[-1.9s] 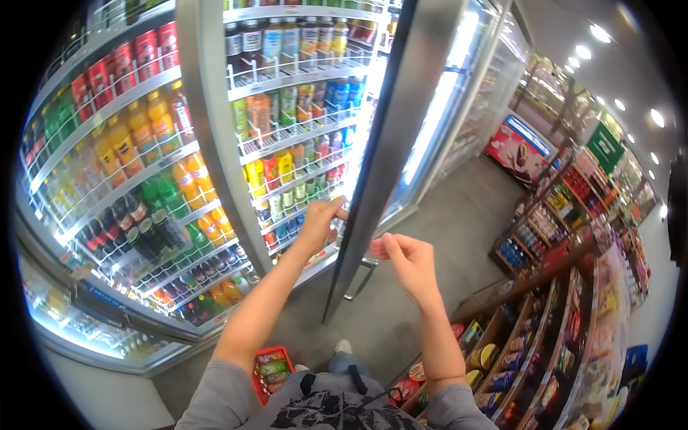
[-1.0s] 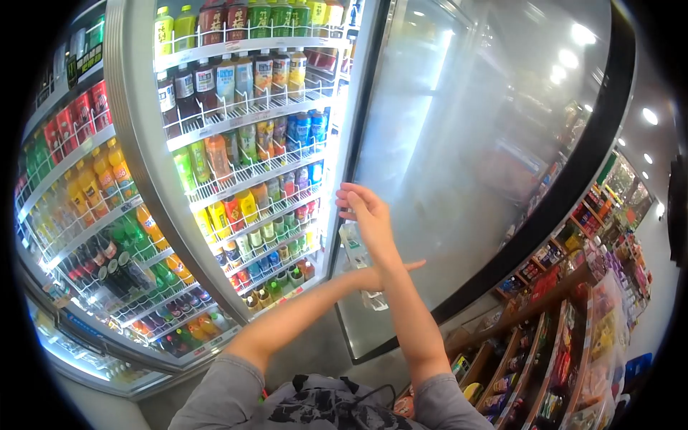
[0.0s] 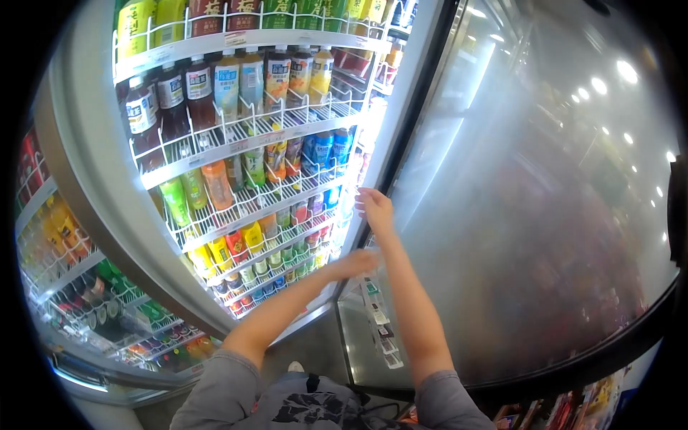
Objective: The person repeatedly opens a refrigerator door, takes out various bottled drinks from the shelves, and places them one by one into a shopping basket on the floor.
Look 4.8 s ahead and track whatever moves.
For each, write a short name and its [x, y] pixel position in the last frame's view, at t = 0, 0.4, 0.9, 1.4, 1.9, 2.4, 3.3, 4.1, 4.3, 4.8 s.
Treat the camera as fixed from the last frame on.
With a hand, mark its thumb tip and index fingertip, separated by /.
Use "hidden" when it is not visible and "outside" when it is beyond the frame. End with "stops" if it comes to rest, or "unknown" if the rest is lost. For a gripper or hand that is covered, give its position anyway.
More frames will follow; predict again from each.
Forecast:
blue-label drink bottle with white cap: [321, 149] [321, 149] [324, 147] [323, 151] [334, 155] [336, 151] [333, 185] [302, 257] [286, 294] [213, 360]
left hand: [377, 264]/[385, 254] [320, 164]/[319, 154] [315, 135]/[313, 133] [321, 146]/[317, 137] [329, 161]/[324, 143] [330, 159]/[327, 141] [334, 189]/[327, 162] [301, 270]/[280, 238] [285, 307]/[263, 276] [213, 373]/[187, 349]
right hand: [362, 194]/[358, 190] [348, 175]/[346, 172] [336, 139]/[338, 133] [323, 152]/[329, 149] [333, 166]/[342, 154] [335, 161]/[346, 147] [344, 183]/[356, 174] [311, 262]/[313, 245] [296, 302]/[295, 281] [224, 370]/[218, 349]

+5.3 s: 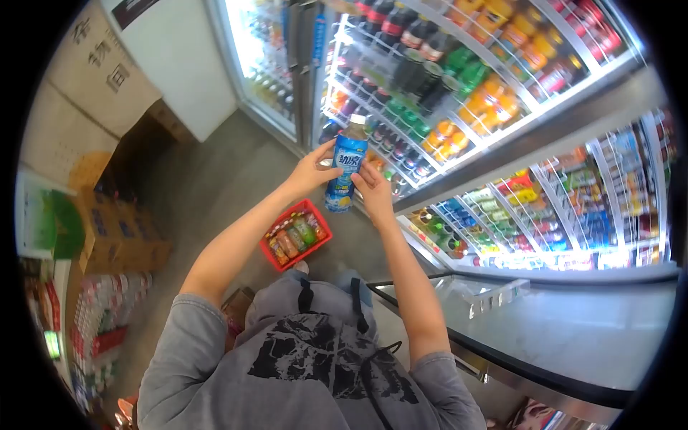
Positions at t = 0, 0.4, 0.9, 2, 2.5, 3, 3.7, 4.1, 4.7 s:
glass refrigerator door: [548, 333] [548, 333] [548, 333] [548, 333] [548, 333] [548, 333] [548, 333] [548, 333] [603, 219]
blue-label drink bottle with white cap: [346, 166] [295, 202] [285, 241] [279, 247] stops
left hand: [340, 172]/[336, 142] [285, 202]/[278, 191] [276, 239]/[273, 237] [277, 250]/[271, 247] [276, 249]/[270, 249] [278, 237]/[274, 235] [364, 148]/[363, 136] [506, 159]/[506, 141] [528, 179]/[528, 167]
right hand: [354, 175]/[359, 160] [294, 200]/[297, 190] [283, 236]/[283, 229] [277, 244]/[276, 238] [281, 246]/[281, 242] [288, 225]/[287, 220] [424, 159]/[423, 146] [543, 185]/[543, 171] [518, 183]/[512, 182]

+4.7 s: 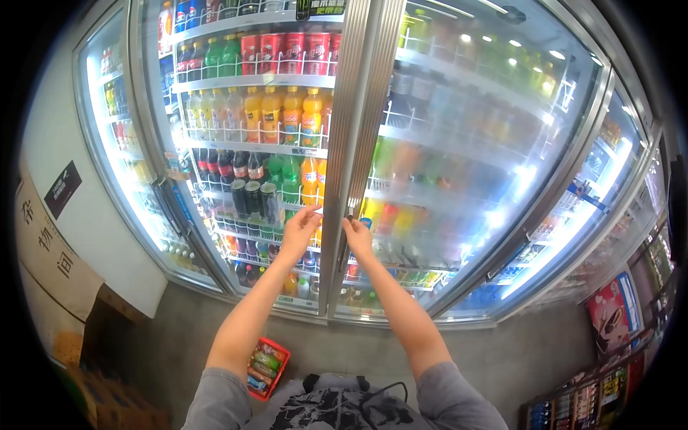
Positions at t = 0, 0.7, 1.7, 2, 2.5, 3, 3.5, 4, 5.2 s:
glass refrigerator door: [464, 172] [467, 169] [455, 230] [427, 265] [541, 298] [594, 296] stops
left hand: [319, 217]/[320, 207] [318, 211]/[319, 197] [331, 223]/[336, 214] [363, 252]/[369, 258] [425, 348]/[442, 340] [453, 251]/[460, 248] [484, 242]/[487, 240] [481, 196]/[483, 193] [494, 181]/[496, 178]
right hand: [343, 221]/[346, 223] [351, 214]/[345, 227] [357, 251]/[348, 261] [384, 300]/[382, 307] [409, 281]/[411, 264] [494, 241]/[493, 232] [515, 253]/[510, 249] [509, 224]/[509, 222] [497, 185]/[509, 181]

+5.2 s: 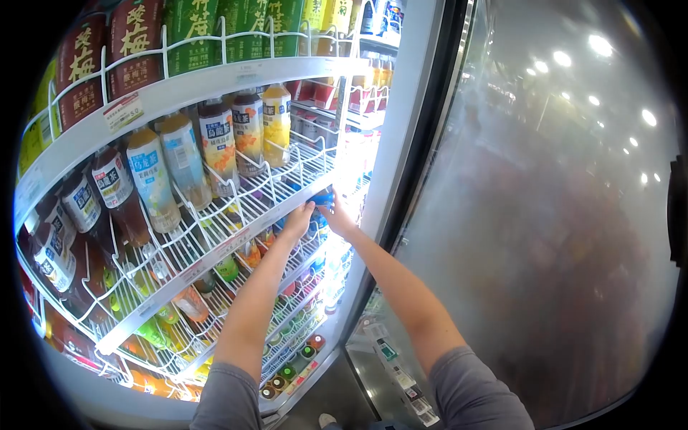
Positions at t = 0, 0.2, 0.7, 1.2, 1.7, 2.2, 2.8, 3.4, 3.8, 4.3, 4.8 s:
blue-label drink bottle with white cap: [321, 200] [320, 205] [336, 217] [349, 217] [341, 270] [332, 315] [314, 409] hidden hidden hidden hidden
left hand: [313, 205]/[311, 196] [317, 210]/[312, 194] [330, 227]/[325, 206] [344, 229]/[338, 207] [335, 270]/[328, 241] [340, 325]/[310, 285] [327, 409]/[274, 387] outside unknown
right hand: [321, 209]/[333, 188] [319, 217]/[330, 195] [333, 232]/[347, 207] [347, 235]/[362, 208] [351, 260]/[356, 239] [337, 295]/[344, 278] [316, 393]/[312, 355] outside unknown

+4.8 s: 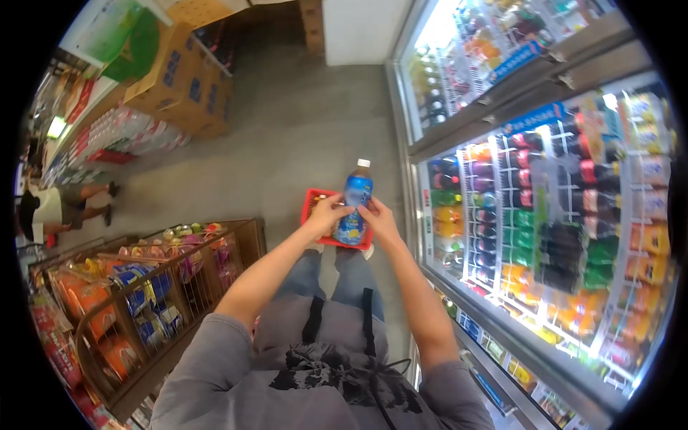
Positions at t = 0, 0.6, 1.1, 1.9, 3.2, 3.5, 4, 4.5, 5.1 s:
glass refrigerator door: [495, 382] [495, 382] [495, 382] [495, 382] [495, 382] [495, 382] outside outside outside
blue-label drink bottle with white cap: [354, 204] [341, 220] [337, 227] [335, 216] hidden [335, 230] stops
left hand: [353, 210]/[352, 197] [338, 222]/[334, 214] [338, 231]/[336, 221] [334, 225]/[329, 218] [512, 343]/[524, 330] [528, 400]/[542, 392] [532, 406]/[541, 396] [519, 401]/[528, 392] outside
right hand: [360, 207]/[364, 194] [342, 224]/[347, 214] [338, 229]/[342, 222] [334, 223]/[338, 217] [519, 368]/[528, 350] [522, 426]/[531, 414] [532, 394]/[523, 384] [531, 400]/[519, 391] outside

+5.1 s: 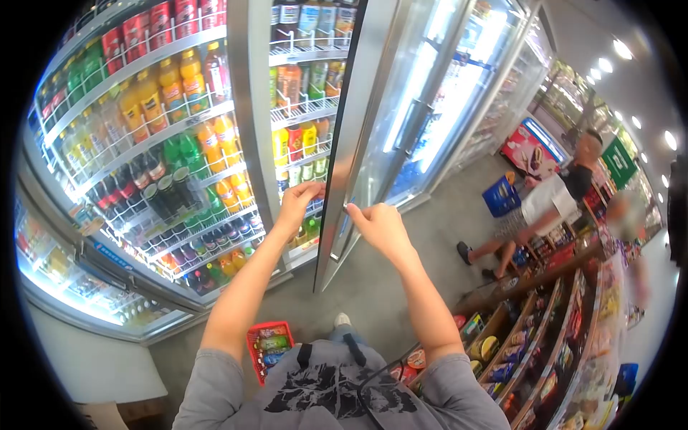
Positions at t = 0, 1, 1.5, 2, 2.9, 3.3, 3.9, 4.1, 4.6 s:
glass refrigerator door: [376, 129] [451, 121] stops
left hand: [316, 186]/[324, 184] [301, 171]/[300, 164] [302, 166]/[293, 159] [293, 152]/[280, 144] [269, 137]/[255, 140] [263, 138]/[253, 144] [263, 139]/[260, 139] [266, 139]/[263, 136] [281, 140]/[276, 139]
right hand: [351, 210]/[364, 225] [317, 138]/[311, 139] [331, 149]/[324, 151] [320, 140]/[315, 143] [284, 137]/[279, 134] [280, 140]/[276, 136] [279, 141]/[280, 133] [277, 145]/[277, 133] [286, 146]/[284, 132]

